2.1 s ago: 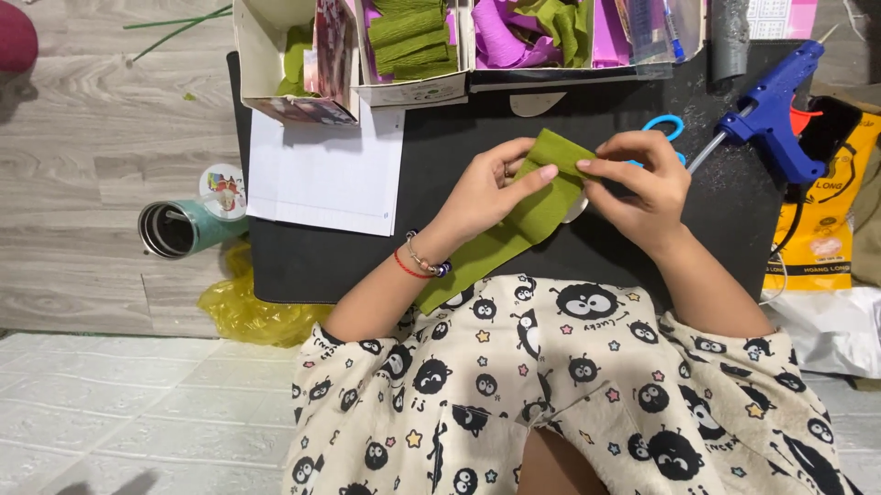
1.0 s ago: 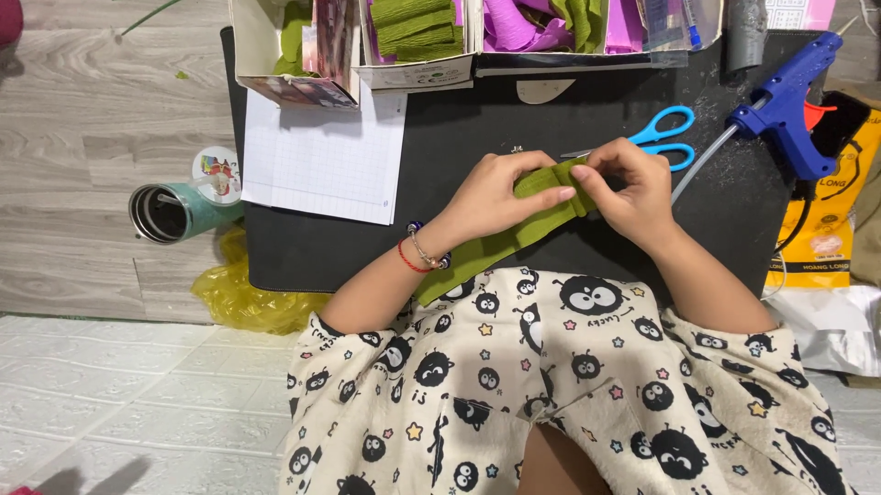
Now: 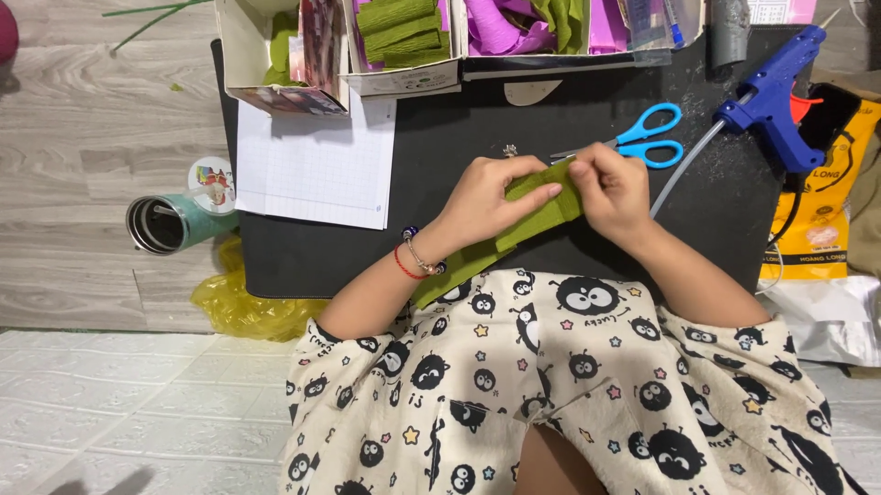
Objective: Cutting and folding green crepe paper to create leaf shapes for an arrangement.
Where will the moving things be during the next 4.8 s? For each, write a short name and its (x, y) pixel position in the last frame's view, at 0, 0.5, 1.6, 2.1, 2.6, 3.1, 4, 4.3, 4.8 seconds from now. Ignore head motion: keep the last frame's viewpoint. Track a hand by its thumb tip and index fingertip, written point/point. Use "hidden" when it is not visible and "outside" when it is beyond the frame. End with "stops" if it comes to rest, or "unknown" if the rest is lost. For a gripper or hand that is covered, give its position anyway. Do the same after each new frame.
green crepe paper strip: (516, 230) (476, 194) (462, 180) (498, 202) (500, 231) (499, 227) (470, 224) (463, 220) (461, 231)
short white half-leaf template: (531, 92) (531, 92) (521, 85) (596, 131) (562, 170) (552, 163) (504, 147) (501, 138) (515, 155)
long white half-leaf template: hidden (560, 192) (516, 121) stops
left hand: (551, 189)/(550, 184) (505, 135)/(507, 121) (480, 113)/(477, 95) (517, 141)/(517, 133) (536, 185)/(548, 168) (528, 166)/(544, 153) (496, 154)/(492, 130) (494, 146)/(488, 123) (502, 162)/(502, 139)
right hand: (574, 157)/(573, 180) (584, 196)/(569, 174) (544, 95)/(548, 81) (598, 147)/(608, 129) (567, 186)/(572, 156) (562, 175)/(564, 140) (526, 161)/(521, 137) (522, 151)/(524, 129) (536, 172)/(535, 159)

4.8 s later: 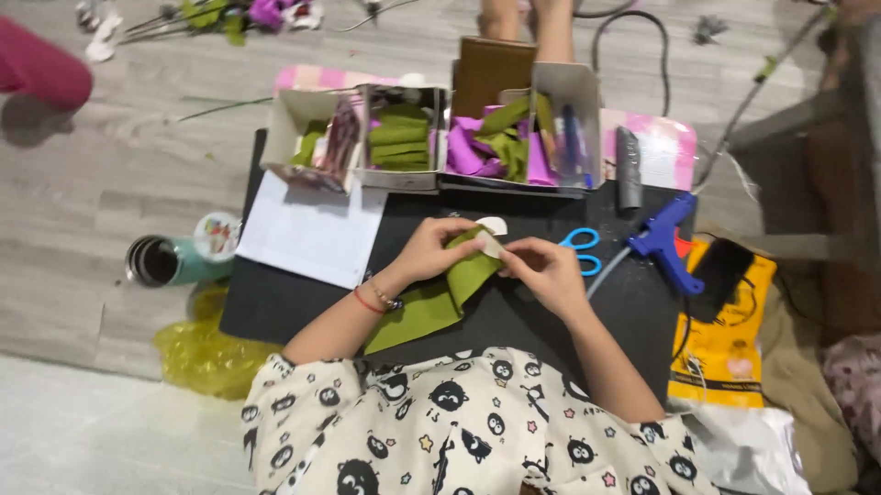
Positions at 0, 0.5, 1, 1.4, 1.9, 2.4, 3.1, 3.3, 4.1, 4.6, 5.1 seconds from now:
short white half-leaf template: (489, 245) (476, 248) (473, 248) (470, 245) (463, 246) (463, 245) (465, 246) (468, 246) (480, 239) stops
right hand: (503, 260)/(503, 251) (499, 262)/(496, 253) (500, 265)/(500, 262) (500, 264)/(500, 259) (497, 260)/(491, 264) (497, 257)/(493, 263) (499, 262)/(491, 264) (501, 262)/(496, 265) (510, 250)/(501, 257) (509, 263)/(504, 244) (510, 265)/(505, 251)

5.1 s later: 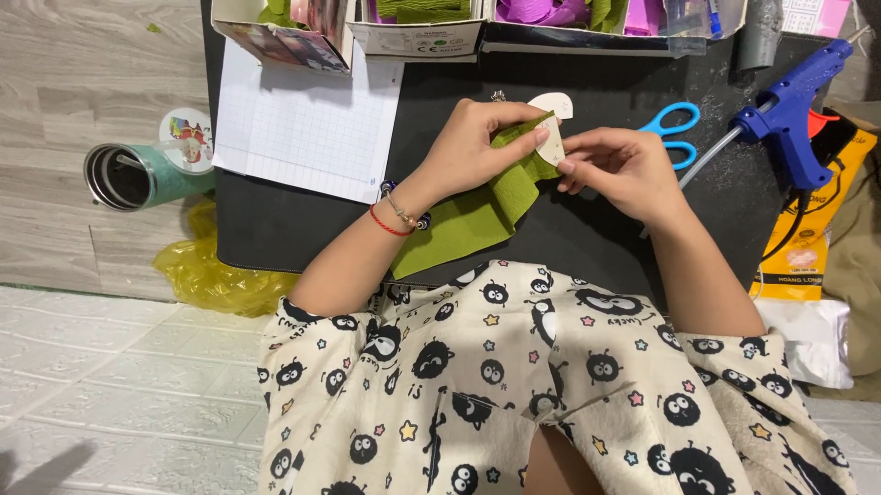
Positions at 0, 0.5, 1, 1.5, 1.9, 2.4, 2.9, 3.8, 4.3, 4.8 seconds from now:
green crepe paper strip: (491, 206) (488, 208) (488, 211) (490, 206) (490, 209) (500, 215) (500, 218) (524, 222) (526, 223) (508, 190)
short white half-leaf template: (551, 140) (548, 148) (550, 155) (558, 149) (586, 124) (579, 122) stops
left hand: (537, 134)/(551, 121) (537, 139)/(551, 125) (541, 147)/(555, 137) (543, 154)/(557, 138) (532, 147)/(543, 127) (543, 162)/(560, 146) (543, 163)/(560, 147) (563, 171)/(593, 116) (567, 171)/(598, 123) (542, 119)/(549, 58)
right hand: (568, 168)/(563, 146) (574, 165)/(564, 156) (573, 179)/(571, 164) (581, 175)/(579, 159) (603, 157)/(602, 139) (567, 179)/(575, 172) (571, 182)/(578, 176) (595, 131)/(583, 165) (613, 133)/(583, 154) (654, 97)/(625, 93)

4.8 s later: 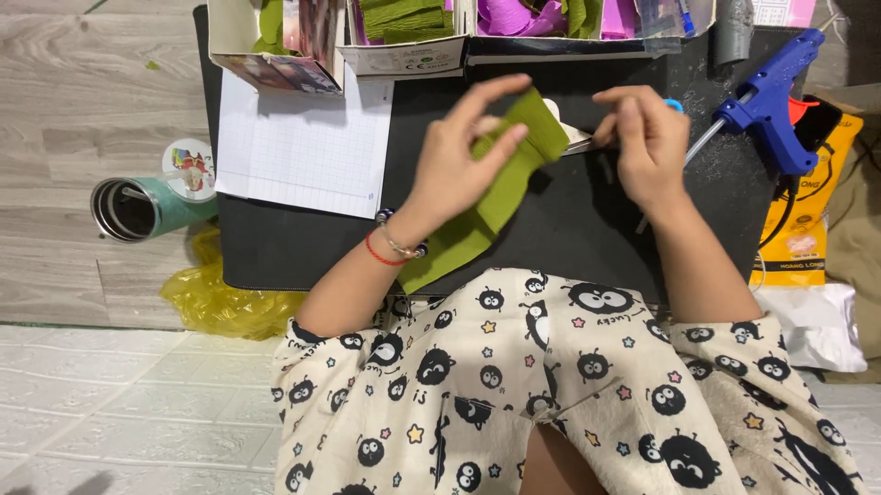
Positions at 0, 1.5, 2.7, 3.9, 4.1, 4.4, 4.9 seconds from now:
green crepe paper strip: (493, 199) (535, 188) (513, 197) (512, 197) (508, 203) (504, 210) (498, 216)
short white half-leaf template: (570, 133) (568, 149) (552, 143) (551, 142) (548, 145) (542, 155) (536, 167)
left hand: (519, 129)/(520, 73) (549, 165)/(556, 131) (541, 153)/(544, 129) (539, 148)/(538, 124) (538, 152)/(538, 128) (535, 161)/(537, 135) (532, 170)/(540, 148)
right hand: (626, 101)/(599, 99) (580, 149)/(597, 147) (573, 164)/(576, 150) (574, 164)/(570, 156) (591, 157)/(577, 153) (596, 162)/(573, 170) (568, 195)/(568, 199)

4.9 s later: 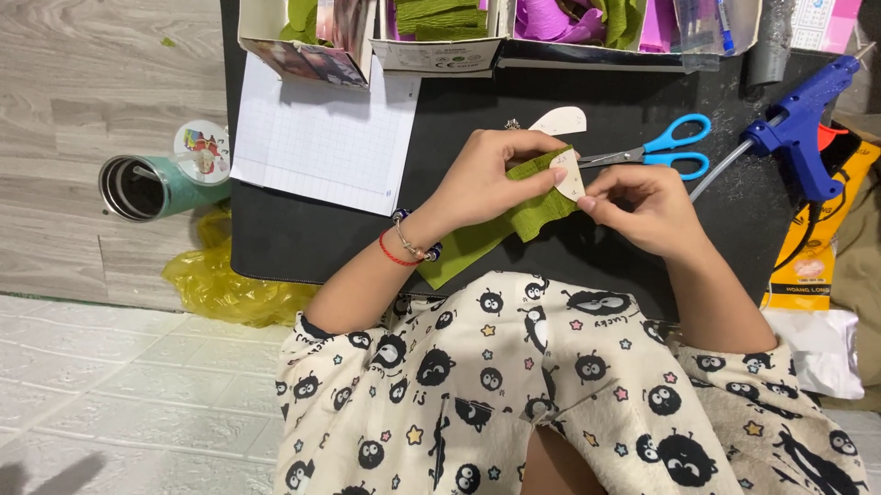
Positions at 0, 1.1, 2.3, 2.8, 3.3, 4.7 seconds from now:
green crepe paper strip: (516, 220) (513, 222) (513, 224) (515, 223) (515, 226) (521, 188)
short white half-leaf template: (567, 175) (568, 177) (570, 182) (568, 181) (570, 192) (597, 101)
left hand: (555, 176)/(564, 153) (552, 180)/(564, 156) (555, 183)/(568, 158) (552, 180)/(566, 158) (555, 191)/(571, 170) (552, 122)/(549, 126)
right hand: (587, 203)/(587, 207) (589, 204)/(590, 214) (594, 208)/(592, 213) (589, 207)/(591, 213) (580, 198)/(579, 187) (640, 151)/(648, 116)

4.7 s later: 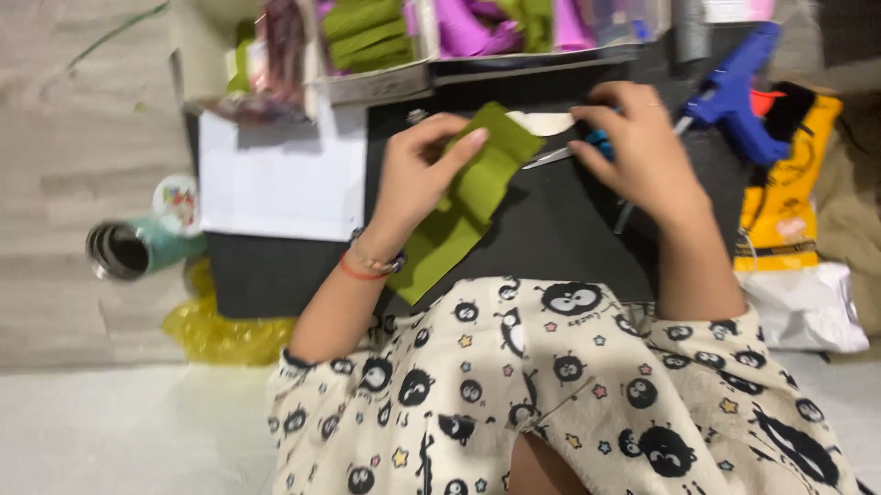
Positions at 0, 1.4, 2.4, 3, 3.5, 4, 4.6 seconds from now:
green crepe paper strip: (465, 203) (480, 152) (496, 137) (475, 146) (478, 139) (533, 135) (499, 202)
left hand: (480, 139)/(480, 142) (504, 90)/(497, 93) (514, 94)/(507, 96) (500, 88)/(491, 82) (495, 72)/(493, 75) (546, 74)/(540, 65) (459, 295)/(453, 283)
right hand: (579, 147)/(579, 113) (611, 76)/(596, 75) (610, 45)/(598, 55) (575, 72)/(565, 77) (581, 73)/(573, 78) (602, 107)/(586, 70) (543, 136)/(547, 128)

